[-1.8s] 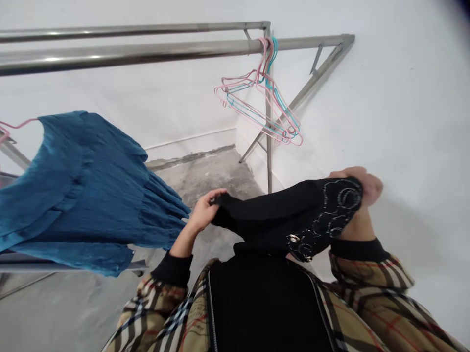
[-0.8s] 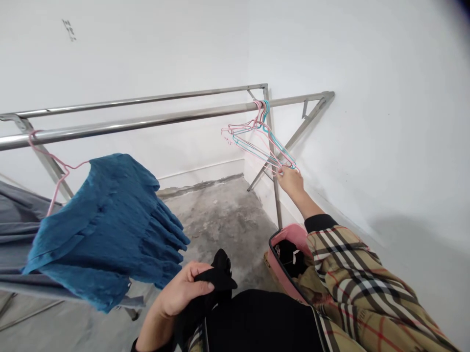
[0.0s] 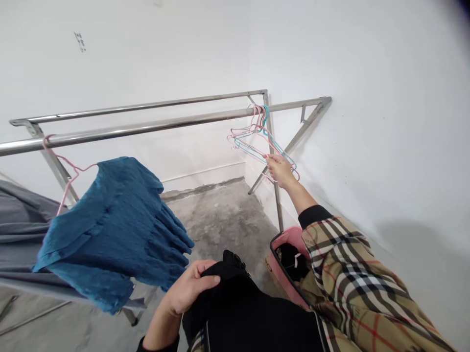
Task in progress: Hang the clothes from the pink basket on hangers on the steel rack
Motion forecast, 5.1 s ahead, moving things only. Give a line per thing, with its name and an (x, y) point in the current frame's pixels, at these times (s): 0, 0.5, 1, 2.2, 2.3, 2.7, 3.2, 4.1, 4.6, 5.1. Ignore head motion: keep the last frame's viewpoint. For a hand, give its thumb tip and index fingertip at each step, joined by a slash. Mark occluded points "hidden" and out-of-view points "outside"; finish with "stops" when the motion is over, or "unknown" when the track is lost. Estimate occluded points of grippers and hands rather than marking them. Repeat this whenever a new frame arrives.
black top with beaded flowers: (220, 288) (215, 275) (216, 257) (229, 260) (230, 261) (230, 273) (213, 284) (193, 311) (172, 307) (173, 281)
pink hanger: (263, 152) (256, 192) (281, 243) (261, 270) (262, 273) (261, 278) (245, 287) (205, 320) (163, 297) (138, 282)
left hand: (222, 280)/(222, 283) (215, 252)/(217, 246) (202, 235)/(206, 232) (223, 259)/(228, 256) (221, 261)/(228, 257) (220, 263)/(228, 260) (204, 280)/(214, 274) (140, 351)/(154, 333) (105, 338)/(114, 322) (103, 312)/(109, 304)
right hand: (264, 157)/(262, 158) (280, 231)/(277, 230) (285, 258)/(281, 258) (260, 264)/(255, 271) (262, 264)/(255, 273) (243, 283)/(236, 272) unknown

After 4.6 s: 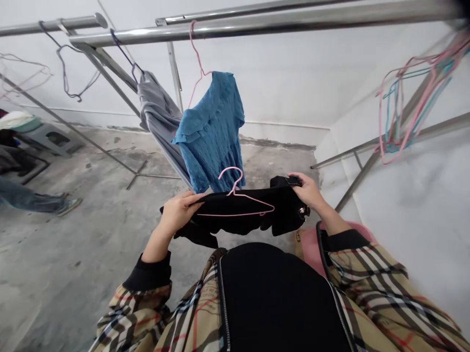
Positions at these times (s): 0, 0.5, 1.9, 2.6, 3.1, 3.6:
black top with beaded flowers: (239, 210) (243, 197) (268, 202) (296, 164) (267, 152) (243, 161)
pink hanger: (235, 200) (221, 182) (246, 171) (292, 84) (249, 86) (229, 89)
left hand: (202, 201)/(206, 196) (202, 187)/(204, 184) (208, 162)/(211, 156) (237, 166)/(234, 149) (151, 109)/(138, 89) (173, 98)/(162, 87)
right hand: (290, 183)/(287, 175) (289, 201)/(288, 174) (308, 188)/(297, 188) (344, 119)/(333, 117) (272, 111)/(271, 101) (247, 120)/(244, 104)

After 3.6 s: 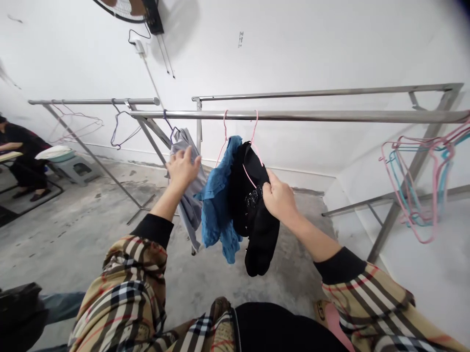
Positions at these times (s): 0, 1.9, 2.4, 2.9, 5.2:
black top with beaded flowers: (256, 210) (232, 180) stops
pink hanger: (252, 156) hidden hidden hidden (227, 140)
black top with white lace collar: (374, 334) (374, 334) (374, 334) hidden (354, 255)
right hand: (268, 183)/(264, 167) outside (384, 345)/(386, 347) unknown

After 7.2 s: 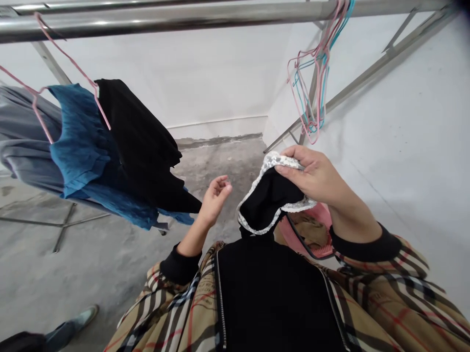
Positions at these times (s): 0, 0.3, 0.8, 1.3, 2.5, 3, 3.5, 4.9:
black top with white lace collar: (270, 196) (261, 185) (224, 205) (211, 219) (219, 203) (226, 204) (227, 199) (227, 198)
pink hanger: hidden hidden hidden (315, 90) hidden hidden (275, 207) (241, 202)
left hand: (234, 187)/(228, 178) (236, 193)/(233, 191) (194, 185)/(193, 184) (201, 189)/(196, 195) (206, 178)/(204, 181) (211, 180)/(209, 181) (211, 175)/(208, 178) (203, 200)/(210, 196)
right hand: (274, 167)/(275, 166) (261, 158)/(263, 156) (267, 178)/(266, 175) (321, 115)/(321, 108) unknown

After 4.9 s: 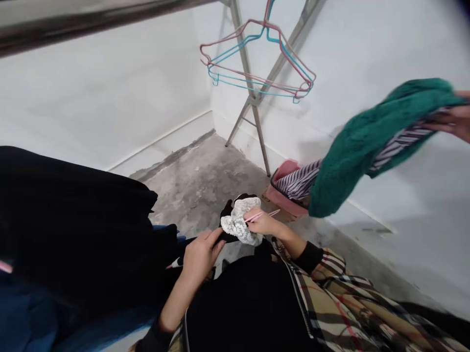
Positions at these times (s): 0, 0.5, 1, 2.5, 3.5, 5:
black top with white lace collar: (241, 221) (220, 244) (217, 246) (234, 225) (235, 213) (253, 189)
pink hanger: (258, 216) (237, 236) (240, 256) (198, 250) (231, 222) (208, 177)
left hand: (218, 240)/(222, 229) (194, 262)/(201, 254) (184, 276)/(190, 271) (141, 319)/(144, 303) (188, 248)/(194, 240) (115, 261)/(85, 253)
right hand: (241, 214)/(250, 222) (269, 224)/(266, 216) (224, 244)/(223, 230) (237, 208)/(229, 203) (265, 212)/(262, 206) (295, 209)/(266, 188)

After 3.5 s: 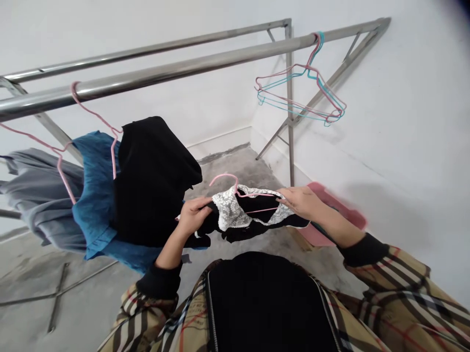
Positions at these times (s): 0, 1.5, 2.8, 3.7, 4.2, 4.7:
black top with white lace collar: (250, 213) (271, 194) (168, 189) stops
pink hanger: (246, 198) (240, 153) hidden hidden hidden hidden
green garment: (291, 192) (291, 192) (291, 192) (346, 178) (406, 127) (393, 142)
left hand: (212, 205)/(217, 202) (177, 187)/(166, 176) (249, 207)/(251, 200) (305, 214)/(302, 212) (326, 211)/(320, 206) (351, 159)/(346, 161)
right hand: (275, 198)/(274, 197) (295, 186)/(278, 172) (285, 216)/(285, 214) (318, 211)/(317, 211) (347, 186)/(337, 186) (389, 156)/(377, 145)

